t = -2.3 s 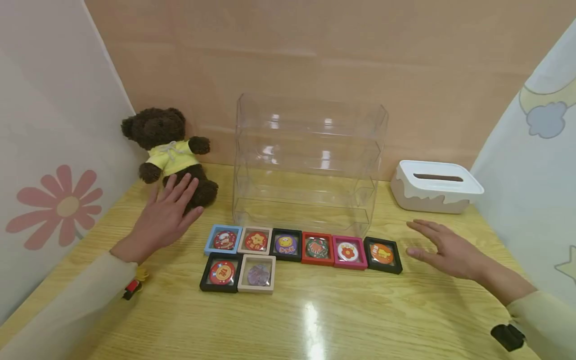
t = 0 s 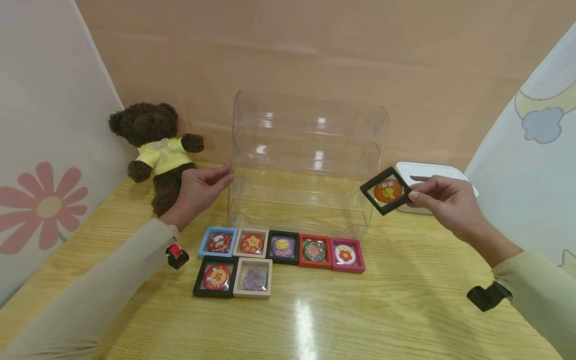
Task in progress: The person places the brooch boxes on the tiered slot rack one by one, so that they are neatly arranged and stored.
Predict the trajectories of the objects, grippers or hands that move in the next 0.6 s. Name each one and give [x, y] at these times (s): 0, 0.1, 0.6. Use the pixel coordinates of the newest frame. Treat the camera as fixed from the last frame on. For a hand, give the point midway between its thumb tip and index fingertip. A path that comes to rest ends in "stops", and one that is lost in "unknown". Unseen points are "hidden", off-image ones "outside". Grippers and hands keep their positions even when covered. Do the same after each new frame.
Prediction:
black box with orange brooch: [387, 191] [378, 183] [340, 146]
right hand: [418, 197] [409, 188] [370, 151]

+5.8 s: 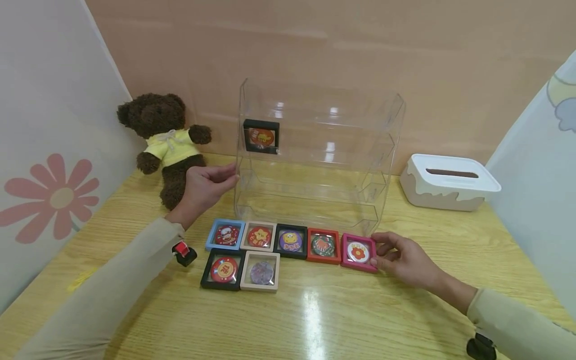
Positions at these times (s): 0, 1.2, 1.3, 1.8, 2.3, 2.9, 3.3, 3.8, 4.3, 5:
pink box with white flower brooch: [359, 252] [363, 253] [364, 253] [368, 245] [378, 219] [368, 183] [353, 169] [333, 147] [318, 130] [301, 129]
right hand: [377, 253] [380, 256] [382, 255] [393, 246] [406, 225] [398, 191] [381, 175] [360, 152] [344, 133] [325, 130]

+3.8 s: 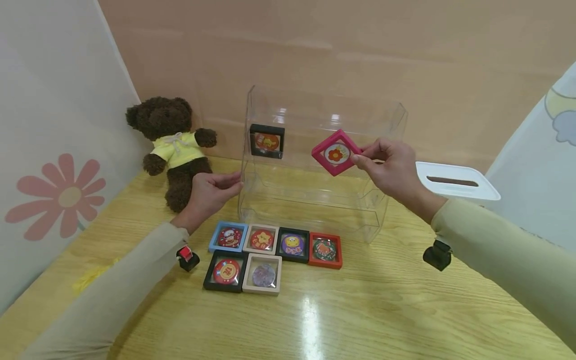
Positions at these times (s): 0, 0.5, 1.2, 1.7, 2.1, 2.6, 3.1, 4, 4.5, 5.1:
pink box with white flower brooch: [337, 153] [323, 136] [306, 135] [302, 142] [301, 146] stops
right hand: [363, 158] [348, 140] [329, 136] [324, 137] [319, 140] [317, 139] [327, 141] [343, 213] [349, 238] [344, 254]

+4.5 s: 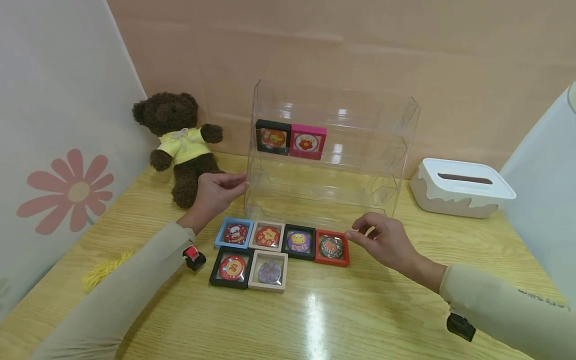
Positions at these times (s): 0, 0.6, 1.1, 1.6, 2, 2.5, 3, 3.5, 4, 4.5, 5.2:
red box with dark green brooch: [332, 247] [332, 247] [333, 250] [335, 251] [336, 250] [339, 248] [344, 243] [351, 230] [357, 214] [359, 188] [358, 149]
right hand: [356, 237] [351, 254] [351, 252] [351, 251] [350, 253] [357, 249] [367, 245] [375, 235] [382, 218] [388, 191] [387, 149]

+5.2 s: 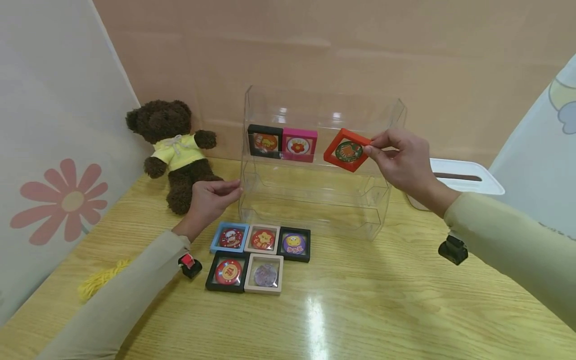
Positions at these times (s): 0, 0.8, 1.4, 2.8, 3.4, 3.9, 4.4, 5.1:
red box with dark green brooch: [348, 150] [342, 139] [334, 147] stops
right hand: [376, 149] [364, 136] [356, 142] [350, 181] [336, 240] [318, 250] [313, 247] [312, 246]

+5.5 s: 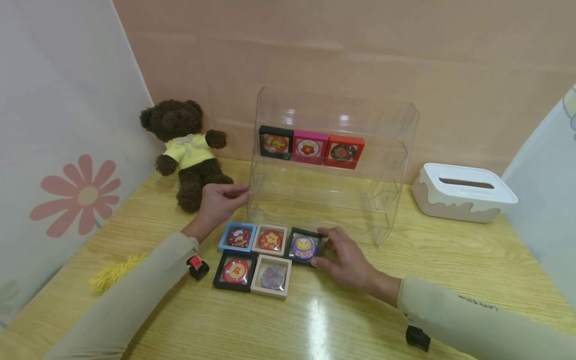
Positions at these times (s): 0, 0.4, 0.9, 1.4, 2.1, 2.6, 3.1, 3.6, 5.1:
black box with purple and yellow brooch: [304, 247] [307, 247] [309, 245] [321, 232] [346, 211] [366, 186] [382, 163] [393, 142] [383, 147]
right hand: [319, 248] [323, 249] [329, 248] [343, 237] [374, 213] [395, 185] [413, 159] [428, 136] [406, 137]

